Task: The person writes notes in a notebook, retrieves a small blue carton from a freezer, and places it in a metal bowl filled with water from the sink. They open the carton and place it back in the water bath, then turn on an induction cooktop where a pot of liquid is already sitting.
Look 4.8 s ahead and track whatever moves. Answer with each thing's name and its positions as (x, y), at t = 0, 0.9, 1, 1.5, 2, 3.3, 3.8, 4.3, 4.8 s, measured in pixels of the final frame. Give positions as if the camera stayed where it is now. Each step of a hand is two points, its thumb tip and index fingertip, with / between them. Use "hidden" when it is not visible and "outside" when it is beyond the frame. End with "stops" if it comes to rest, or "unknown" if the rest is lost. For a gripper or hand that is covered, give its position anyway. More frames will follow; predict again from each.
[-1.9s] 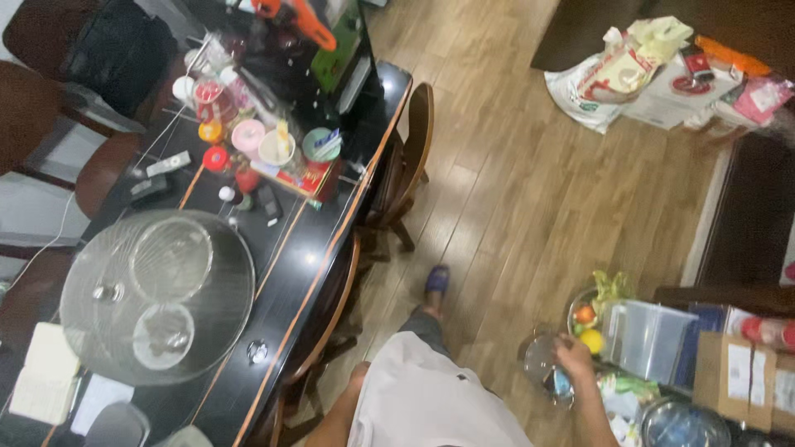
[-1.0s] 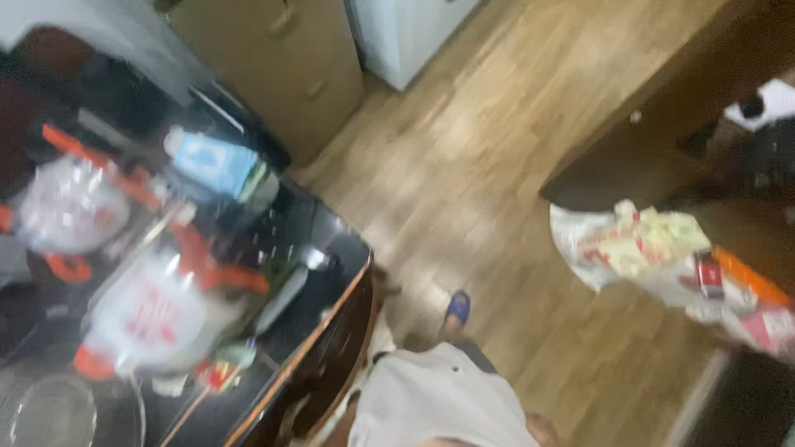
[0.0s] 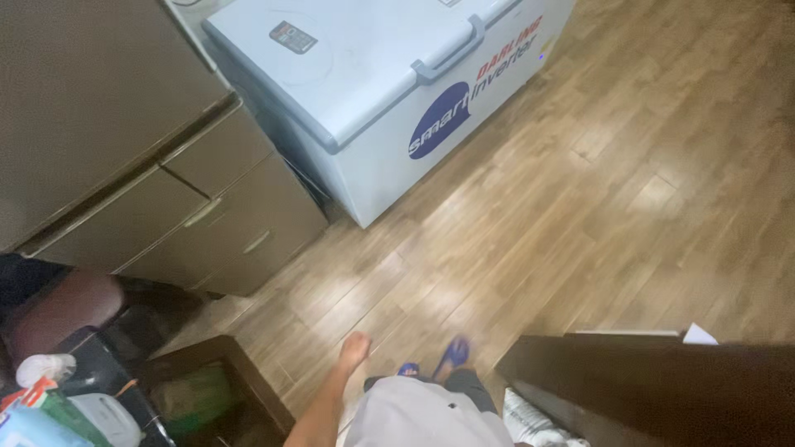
white chest freezer lid: (342, 56) (342, 56) (342, 56) (393, 52) (395, 32) (340, 14) (338, 15) (328, 19) (330, 19)
left hand: (373, 332)/(373, 339) (458, 80)/(453, 60) (458, 66)/(453, 41) (447, 71)/(445, 69) (445, 41)/(443, 39) outside stops
right hand: (509, 410)/(511, 413) (543, 157)/(546, 158) (531, 146)/(532, 151) (506, 98)/(507, 103) (477, 38)/(471, 38) outside (421, 52)/(420, 48) (402, 45)/(404, 30) (402, 59)/(407, 42)

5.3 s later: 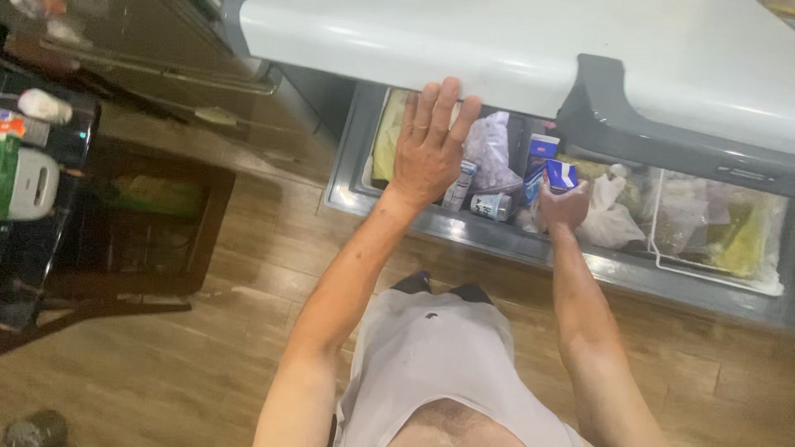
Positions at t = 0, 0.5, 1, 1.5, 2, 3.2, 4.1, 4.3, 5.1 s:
white chest freezer lid: (522, 62) (556, 67) (587, 119) (595, 150) (547, 137) (547, 137) hidden hidden hidden
small blue carton: (555, 178) (580, 213) (576, 317) (609, 346) (656, 314) (115, 433) outside outside outside
left hand: (444, 122)/(474, 95) (448, 116)/(474, 94) (486, 158)/(544, 141) (468, 209)/(509, 200) (461, 225)/(506, 193) (263, 355)/(200, 327) (3, 430)/outside outside outside
right hand: (544, 179)/(572, 185) (580, 223)/(614, 208) (570, 334)/(618, 318) (584, 359)/(639, 340) (604, 322)/(654, 288) (263, 362)/(244, 331) outside outside outside

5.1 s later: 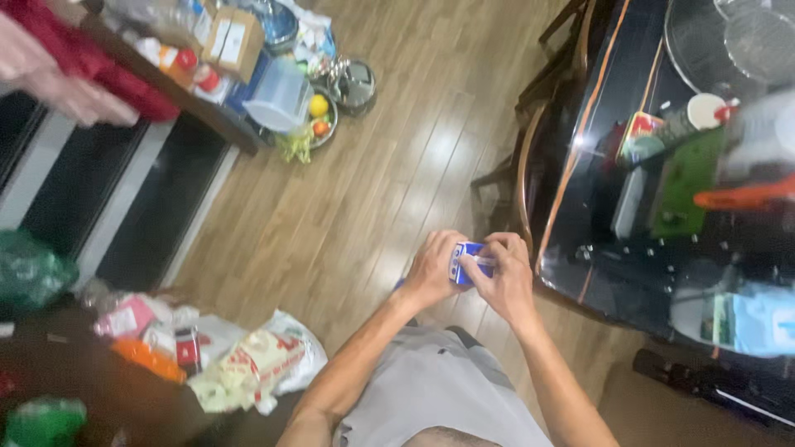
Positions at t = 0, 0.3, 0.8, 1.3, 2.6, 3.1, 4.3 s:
small blue carton: (470, 263) (467, 166) (499, 29) outside outside outside outside
left hand: (471, 278)/(465, 240) (466, 185)/(458, 144) (495, 55)/(495, 15) outside outside outside outside
right hand: (465, 261)/(483, 257) (459, 160)/(480, 159) (501, 20)/(512, 19) outside outside outside outside

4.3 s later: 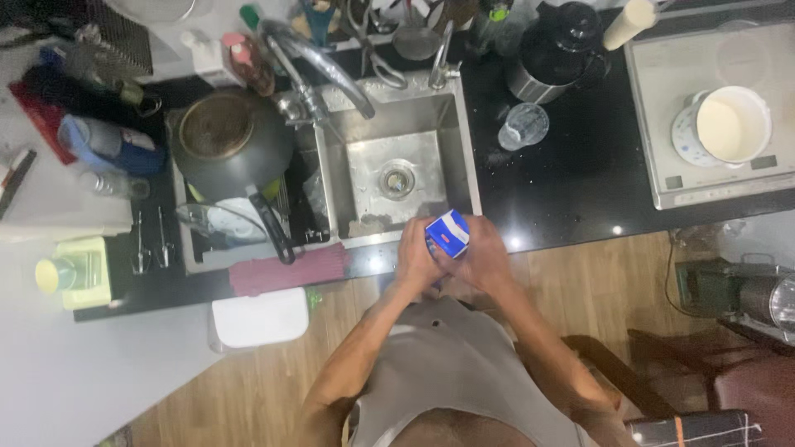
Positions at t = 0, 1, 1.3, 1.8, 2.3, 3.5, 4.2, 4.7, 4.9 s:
small blue carton: (447, 235) (382, 227) (374, 226) (359, 234) (344, 250) (306, 347) outside outside outside
left hand: (446, 247)/(433, 220) (382, 262)/(336, 231) (317, 267)/(302, 259) (369, 270)/(328, 244) (352, 267)/(318, 252) (336, 352)/(273, 356) outside outside outside
right hand: (438, 254)/(459, 220) (382, 242)/(389, 204) (374, 241)/(377, 204) (360, 250)/(360, 213) (341, 273)/(346, 231) (322, 364)/(289, 334) outside/(252, 427) outside outside

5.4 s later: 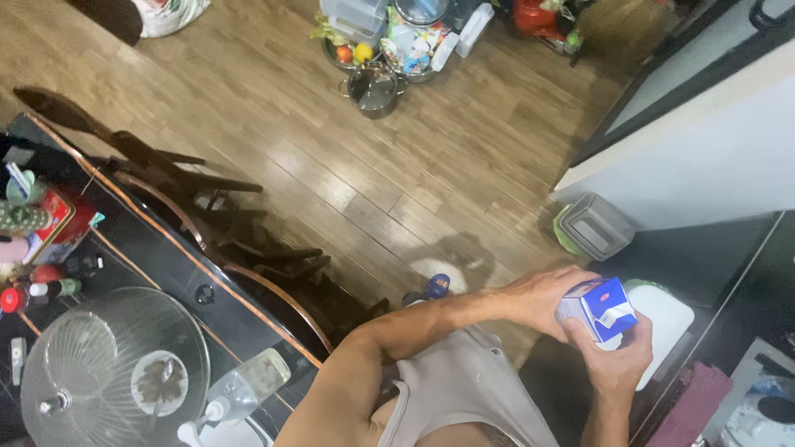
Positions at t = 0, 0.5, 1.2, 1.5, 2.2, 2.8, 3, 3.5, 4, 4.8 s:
small blue carton: (600, 310) (633, 345) (601, 316) (593, 308) (556, 262) (534, 193) (544, 160) (541, 97) (458, 8) outside
left hand: (569, 337)/(599, 279) (605, 370)/(631, 319) (579, 341)/(598, 290) (568, 330)/(591, 282) (542, 271)/(540, 237) (527, 200)/(518, 175) (538, 166)/(525, 146) (538, 98)/(523, 90) (455, 8)/(443, 8) outside
right hand: (569, 319)/(615, 306) (598, 347)/(649, 352) (626, 342)/(626, 324) (616, 323)/(600, 294) (567, 277)/(563, 259) (555, 202)/(545, 188) (570, 165)/(554, 154) (574, 78)/(550, 83) outside/(479, 13) outside

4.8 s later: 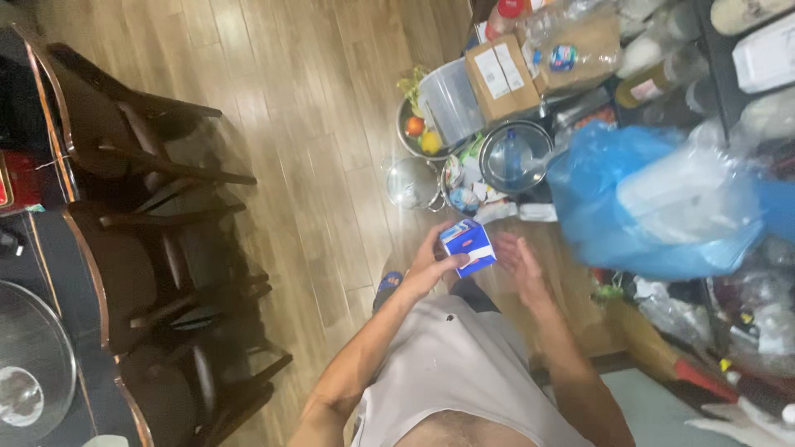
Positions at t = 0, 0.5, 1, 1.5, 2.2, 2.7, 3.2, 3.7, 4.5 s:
small blue carton: (468, 247) (476, 230) (442, 228) (449, 205) (441, 207) (436, 217) (433, 218) (428, 218) (322, 268)
wide metal bowl: (515, 156) (515, 156) (515, 156) (515, 156) (523, 156) (524, 181) (510, 166) (492, 183) (323, 268)
small plastic bottle with blue cap: (513, 156) (513, 156) (513, 156) (513, 156) (522, 155) (515, 178) hidden hidden (419, 224)
left hand: (464, 260)/(454, 224) (477, 243)/(456, 209) (442, 241)/(425, 212) (448, 215)/(439, 193) (441, 213)/(430, 196) (437, 224)/(425, 205) (434, 226)/(422, 206) (428, 226)/(416, 206) (319, 279)/(309, 264)
right hand: (524, 242)/(503, 237) (531, 217)/(512, 221) (511, 203)/(500, 212) (504, 191)/(503, 198) (527, 185)/(522, 188) (541, 180)/(553, 180) (547, 186)/(537, 187) (516, 198)/(529, 185) (364, 265)/(352, 244)

